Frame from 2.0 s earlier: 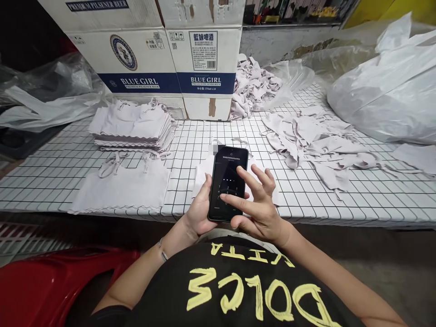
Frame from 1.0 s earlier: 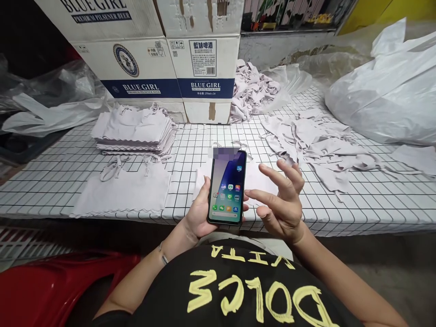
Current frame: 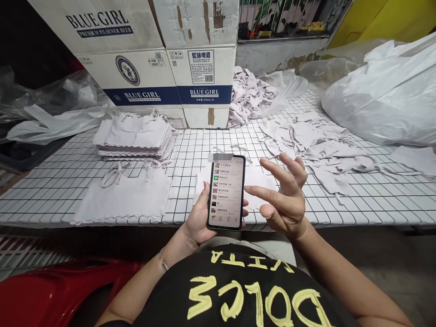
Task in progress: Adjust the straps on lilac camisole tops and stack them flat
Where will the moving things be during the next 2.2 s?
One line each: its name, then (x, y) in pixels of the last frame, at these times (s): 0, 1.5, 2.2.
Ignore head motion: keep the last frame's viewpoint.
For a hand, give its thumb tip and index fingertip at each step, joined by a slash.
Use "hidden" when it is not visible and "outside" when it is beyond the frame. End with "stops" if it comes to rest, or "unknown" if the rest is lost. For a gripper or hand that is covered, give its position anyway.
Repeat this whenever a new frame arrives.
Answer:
right hand: (250, 206)/(245, 191) (256, 202)/(243, 186) (235, 184)/(235, 172)

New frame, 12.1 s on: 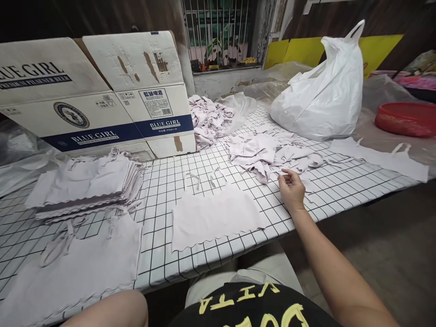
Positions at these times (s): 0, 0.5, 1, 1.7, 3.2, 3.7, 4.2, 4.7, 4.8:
black smartphone: hidden hidden (159, 192) (189, 205) hidden hidden (215, 248) (214, 223) (213, 223)
right hand: (281, 176)/(283, 170) (280, 177)/(282, 171) (280, 177)/(283, 170) (278, 177)/(282, 170) (280, 176)/(283, 171) (281, 176)/(284, 171) (285, 168)/(291, 160) (220, 215)/(214, 191) (209, 216)/(206, 192)

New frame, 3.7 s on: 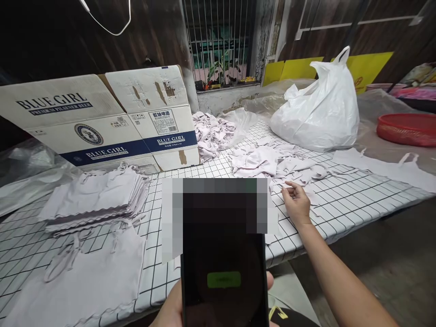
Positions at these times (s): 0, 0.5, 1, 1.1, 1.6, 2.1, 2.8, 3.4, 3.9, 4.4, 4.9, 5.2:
black smartphone: hidden (216, 263) (216, 237) (215, 238) (214, 238) (208, 236) (208, 235) (208, 235) (206, 232) (205, 230) stops
right hand: (283, 189)/(287, 183) (286, 181)/(292, 173) (221, 229)/(215, 205) (210, 230)/(208, 206) (201, 231)/(201, 205) (241, 250)/(231, 224) (233, 306)/(224, 269) (231, 258)/(222, 230) outside/(211, 287) (239, 316)/(220, 274) (205, 323)/(197, 272) (220, 312)/(209, 267)

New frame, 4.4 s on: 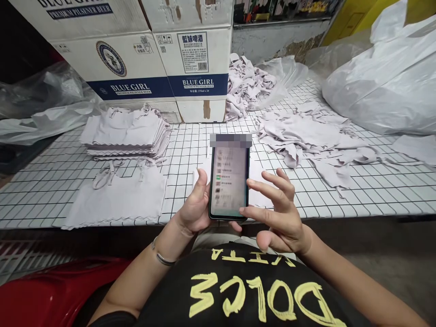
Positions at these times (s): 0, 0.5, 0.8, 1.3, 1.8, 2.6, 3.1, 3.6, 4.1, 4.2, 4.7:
left hand: (202, 170)/(242, 172) (201, 169)/(239, 170) (201, 169)/(238, 170) (200, 169)/(239, 171) (199, 168)/(240, 170) (199, 169)/(241, 170) (197, 170)/(240, 172) (198, 170)/(239, 170) (197, 171)/(242, 175) (198, 171)/(244, 177) (200, 173)/(247, 180)
right hand: (261, 247)/(241, 215) (224, 244)/(219, 209) (244, 239)/(233, 207) (250, 234)/(238, 209) (253, 225)/(240, 204) (246, 225)/(233, 196) (246, 208)/(240, 186) (236, 222)/(229, 194) (271, 213)/(245, 186) (274, 206)/(248, 182) (237, 178)/(239, 160)

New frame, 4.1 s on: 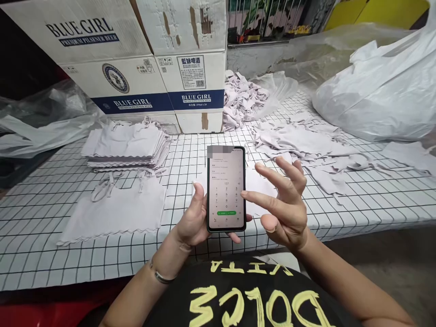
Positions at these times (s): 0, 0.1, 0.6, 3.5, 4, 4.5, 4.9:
lilac camisole top: (252, 188) (252, 188) (252, 188) (237, 195) (233, 191) (238, 191) (233, 192)
right hand: (267, 223)/(242, 197) (269, 217)/(246, 192) (235, 190)/(236, 172) (214, 154)/(218, 149) (218, 147)/(219, 142) (217, 138)/(223, 131) (211, 145)/(217, 139)

